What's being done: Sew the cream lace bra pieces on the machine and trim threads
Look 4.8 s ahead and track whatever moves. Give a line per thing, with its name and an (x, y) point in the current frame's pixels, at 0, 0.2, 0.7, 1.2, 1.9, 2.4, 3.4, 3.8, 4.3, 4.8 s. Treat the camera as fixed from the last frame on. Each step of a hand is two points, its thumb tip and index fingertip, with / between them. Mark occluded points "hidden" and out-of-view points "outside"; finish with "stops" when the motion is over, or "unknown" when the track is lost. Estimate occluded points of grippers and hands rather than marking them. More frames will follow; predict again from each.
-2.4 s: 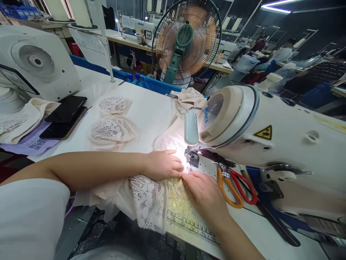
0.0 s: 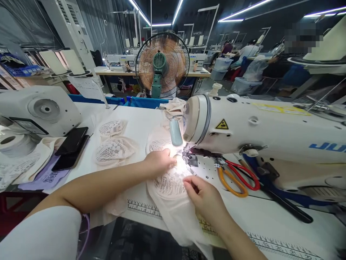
cream lace bra piece: (167, 176) (169, 178) (170, 178) (169, 176) (171, 163) (172, 153) (174, 149) (170, 147) (166, 137) (165, 132)
left hand: (170, 163)/(169, 163) (168, 172)/(173, 168) (172, 170)/(176, 166) (174, 166)/(178, 162) (169, 192)/(170, 158) (166, 168)/(168, 141) (176, 163)/(177, 155) (184, 203)/(187, 190) (184, 184)/(183, 187) (183, 173)/(185, 175)
right hand: (186, 181)/(182, 185) (191, 182)/(183, 177) (192, 178)/(186, 174) (191, 178)/(189, 181) (200, 195)/(189, 182) (197, 185)/(186, 167) (218, 210)/(192, 197) (212, 202)/(191, 193) (211, 197)/(191, 187) (204, 189)/(187, 173)

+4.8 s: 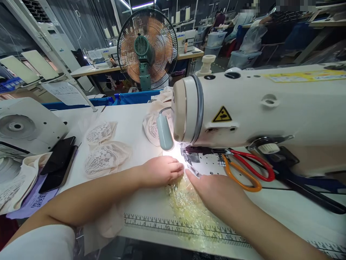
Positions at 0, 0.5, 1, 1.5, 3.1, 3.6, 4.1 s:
cream lace bra piece: (154, 131) (153, 130) (150, 134) (148, 139) stops
cream lace bra piece: (104, 146) (104, 146) (104, 146) hidden hidden (165, 227) outside
left hand: (181, 175)/(185, 175) (178, 163)/(181, 162) unknown
right hand: (208, 189)/(188, 172) (214, 195)/(187, 169) (201, 189)/(190, 174) unknown

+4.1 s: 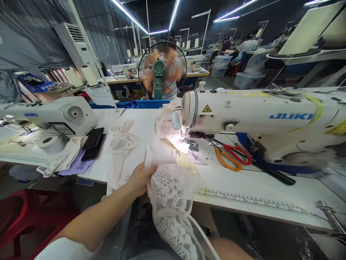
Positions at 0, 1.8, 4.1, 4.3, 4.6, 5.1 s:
cream lace bra piece: (170, 206) (198, 228) (195, 203) (192, 202) (184, 184) (177, 169)
left hand: (160, 165)/(162, 164) (179, 151)/(175, 148) (182, 149)/(183, 146) (182, 146)/(182, 143) (180, 139)/(179, 138) unknown

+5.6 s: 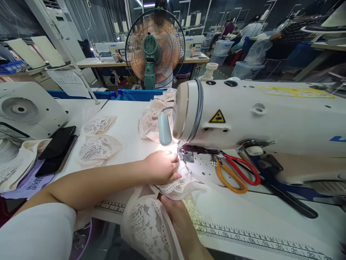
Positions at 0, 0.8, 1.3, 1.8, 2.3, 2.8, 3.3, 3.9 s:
cream lace bra piece: (158, 192) (149, 185) (150, 193) (151, 179) (150, 169) (153, 161) (150, 167) (159, 175)
left hand: (180, 177)/(177, 165) (162, 178)/(174, 178) (176, 195)/(182, 192) (170, 175)/(175, 179) (172, 161)/(171, 165) (174, 150)/(176, 149) (168, 163)/(163, 165) (164, 169)/(170, 163)
right hand: (164, 193)/(155, 184) (194, 193)/(186, 181) (191, 206)/(184, 195) (183, 191)/(179, 178) (180, 181)/(179, 165) (180, 181)/(179, 165) (184, 195)/(188, 172) (178, 187)/(174, 180)

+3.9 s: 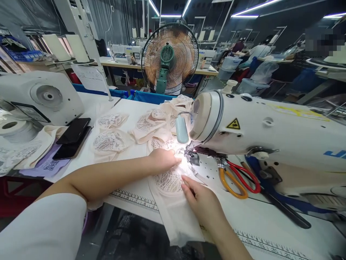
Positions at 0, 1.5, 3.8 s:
cream lace bra piece: (167, 172) (171, 163) (171, 134)
left hand: (173, 166)/(177, 163) (181, 164)/(177, 156) (182, 154)/(184, 155)
right hand: (185, 184)/(180, 178) (196, 184)/(186, 178) (191, 184)/(185, 171)

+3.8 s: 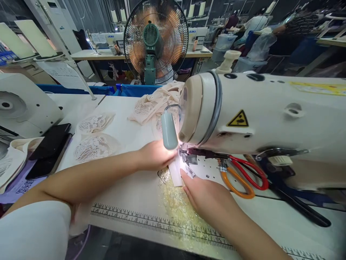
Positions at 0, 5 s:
cream lace bra piece: (161, 134) (153, 111)

